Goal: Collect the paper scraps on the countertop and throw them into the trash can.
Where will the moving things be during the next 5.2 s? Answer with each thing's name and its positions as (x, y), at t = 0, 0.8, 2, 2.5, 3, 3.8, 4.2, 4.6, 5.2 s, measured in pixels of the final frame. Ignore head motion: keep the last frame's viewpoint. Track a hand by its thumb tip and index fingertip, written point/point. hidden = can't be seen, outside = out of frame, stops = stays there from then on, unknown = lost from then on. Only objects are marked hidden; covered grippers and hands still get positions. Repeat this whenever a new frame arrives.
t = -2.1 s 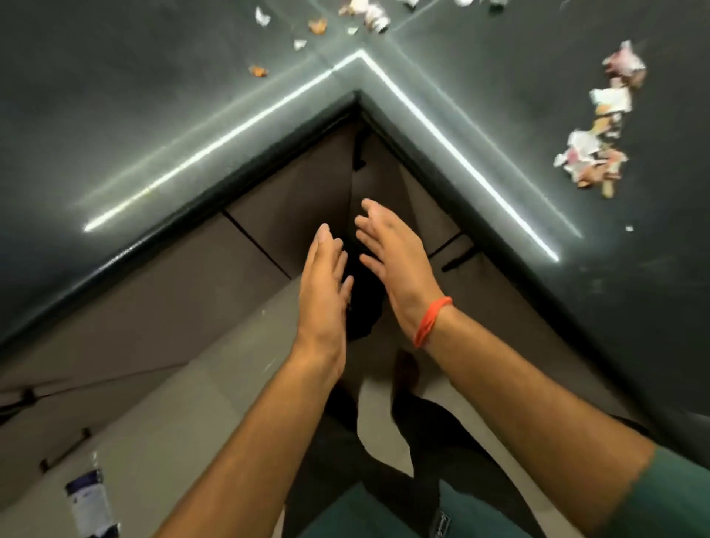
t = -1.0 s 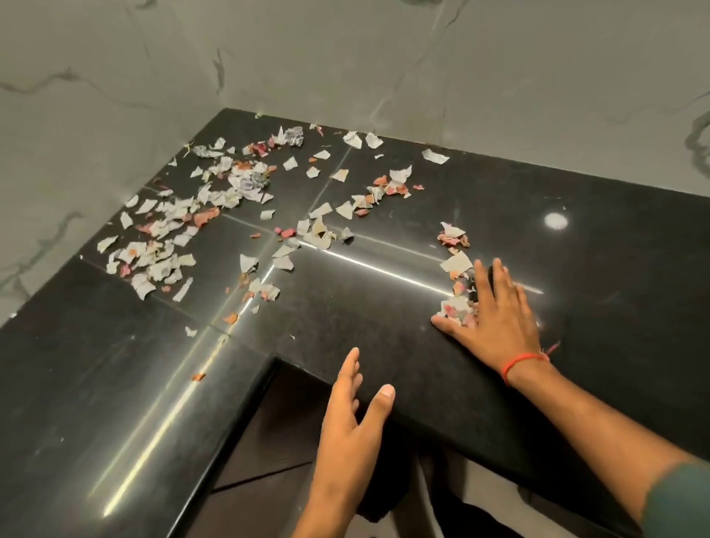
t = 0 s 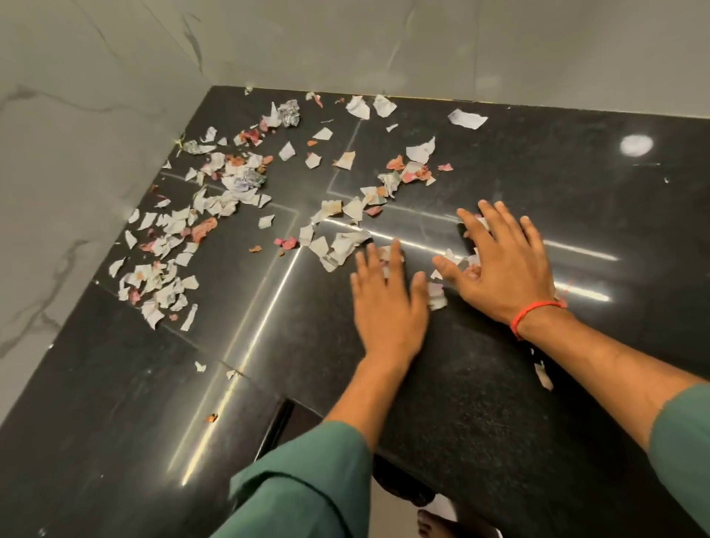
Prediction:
pile of torn paper scraps: (455, 266) (450, 278) (454, 281) (417, 260) (421, 252) (418, 259) (436, 263) (409, 274) (445, 285)
left hand: (416, 272)/(390, 240) (198, 433)/(166, 437) (319, 218)/(308, 195) (378, 177)/(366, 151) (432, 160)/(436, 129) (497, 142)/(500, 117) (441, 227)/(457, 210) (372, 225)/(373, 208) (412, 259)/(411, 232)
right hand: (440, 255)/(466, 209) (447, 250)/(467, 215) (441, 253)/(468, 214) (440, 252)/(472, 209) (439, 252)/(479, 204) (443, 249)/(490, 197) (443, 248)/(493, 192) (443, 251)/(478, 204) (456, 244)/(467, 228)

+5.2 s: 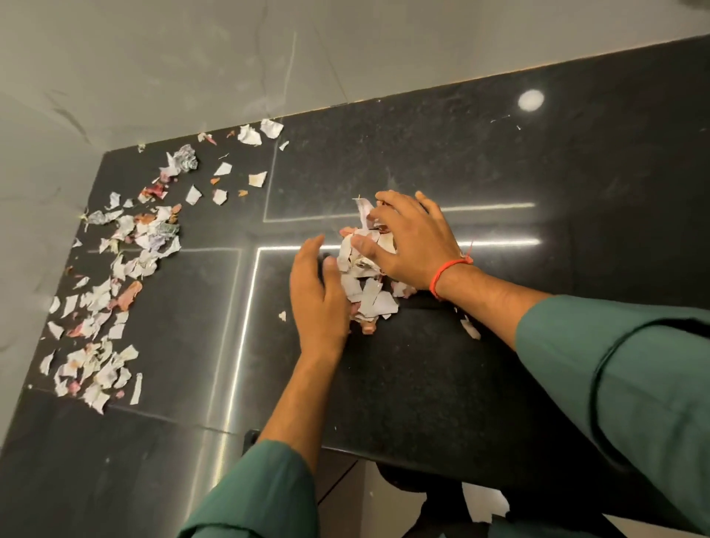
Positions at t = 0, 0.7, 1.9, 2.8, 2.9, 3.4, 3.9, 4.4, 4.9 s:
pile of torn paper scraps: (368, 275) (374, 284) (360, 283) (387, 281) (389, 283) (389, 302) (383, 299) (375, 339) outside
left hand: (326, 261)/(319, 237) (366, 299)/(335, 268) (334, 304)/(310, 278) (361, 229)/(355, 209) (371, 240)/(367, 218) (364, 290)/(355, 265) (361, 283)/(367, 267) (350, 334)/(353, 306) outside/(311, 533)
right hand: (356, 235)/(370, 217) (379, 278)/(363, 232) (387, 251)/(381, 224) (388, 245)/(384, 223) (387, 245)/(384, 225) (381, 282)/(367, 267) (380, 275)/(366, 276) (377, 314)/(358, 315) (329, 518)/(308, 528)

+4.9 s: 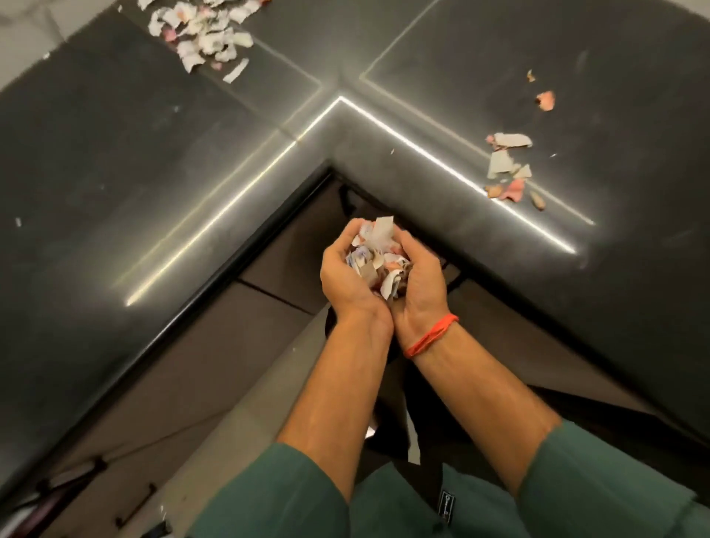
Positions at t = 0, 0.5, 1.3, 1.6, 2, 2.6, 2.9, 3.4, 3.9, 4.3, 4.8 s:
pile of torn paper scraps: (377, 258) (372, 364) (364, 327) (362, 321) stops
left hand: (366, 233)/(380, 223) (359, 343)/(367, 335) unknown
right hand: (390, 230)/(367, 228) (374, 339)/(356, 341) unknown

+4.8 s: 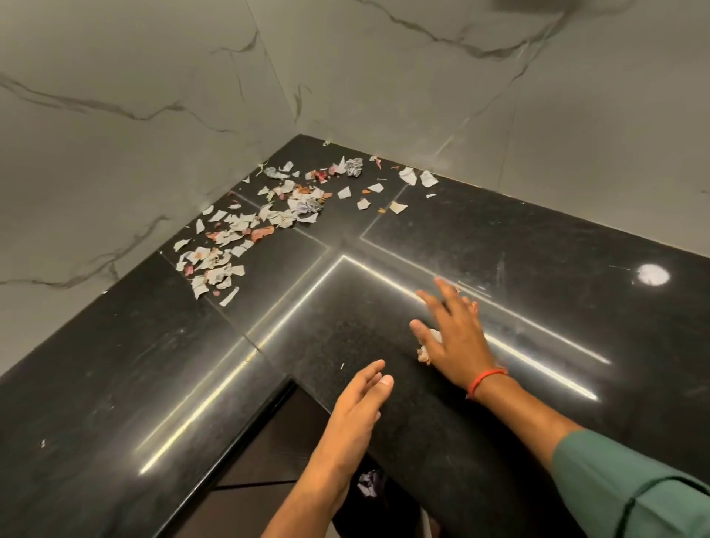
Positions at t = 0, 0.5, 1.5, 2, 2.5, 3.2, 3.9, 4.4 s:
handful of white and pink paper scraps: (209, 270) (209, 270) (209, 270) (209, 270) (209, 270) (244, 261) (328, 307) (328, 307)
left hand: (395, 378)/(392, 358) (397, 394)/(399, 375) (317, 372)/(326, 352) (244, 354)/(249, 339) (215, 305)/(213, 294) (244, 265)/(244, 251) (241, 261)/(236, 244) (231, 225)/(223, 212)
right hand: (416, 323)/(420, 294) (414, 355)/(418, 319) (342, 353)/(352, 319) (396, 331)/(422, 312) (364, 317)/(387, 309) (356, 321)/(386, 306) (356, 320)/(386, 304) (374, 336)/(398, 308)

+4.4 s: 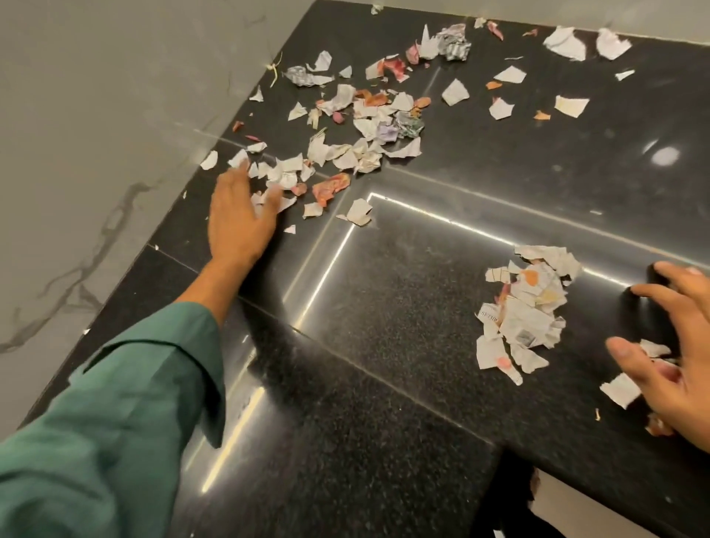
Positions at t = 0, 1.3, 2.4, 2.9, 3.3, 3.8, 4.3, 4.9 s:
handful of white and pink paper scraps: (526, 311) (541, 301) (599, 350) (599, 338) (639, 357) (652, 365) (631, 360) (622, 353)
left hand: (274, 183)/(245, 161) (537, 234)/(536, 198) (658, 272)/(657, 257) (585, 287)/(571, 253) (634, 304)/(611, 269) (646, 308)/(611, 265) (617, 303)/(602, 267) (633, 303)/(592, 266)
right hand: (607, 342)/(626, 286) (619, 339)/(632, 291) (636, 330)/(675, 264) (632, 334)/(640, 281) (683, 333)/(657, 275) outside (634, 429)/(625, 277) (631, 420)/(628, 278)

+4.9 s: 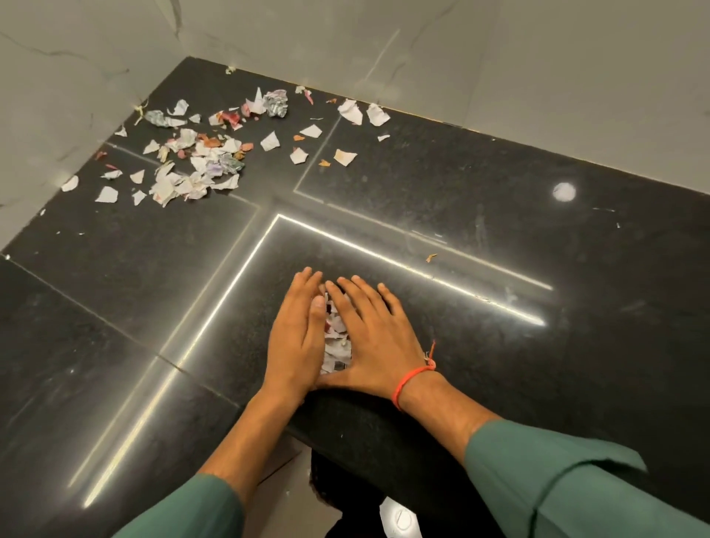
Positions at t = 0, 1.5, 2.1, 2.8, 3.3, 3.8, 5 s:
handful of white and pink paper scraps: (336, 335) (347, 315) (361, 321) (381, 345) (445, 339) (467, 359) (388, 508)
small handful of white paper scraps: hidden hidden hidden hidden (383, 360) (400, 339) (303, 467)
left hand: (320, 297)/(319, 273) (342, 313)/(292, 264) (354, 330)/(348, 288) (372, 371)/(352, 330) (410, 402)/(359, 323) (397, 352)/(406, 322) (308, 458)/(286, 437)
right hand: (309, 378)/(332, 281) (359, 338)/(343, 302) (366, 322)/(348, 293) (381, 342)/(363, 324) (431, 319)/(420, 311) (455, 341)/(444, 328) (371, 482)/(350, 464)

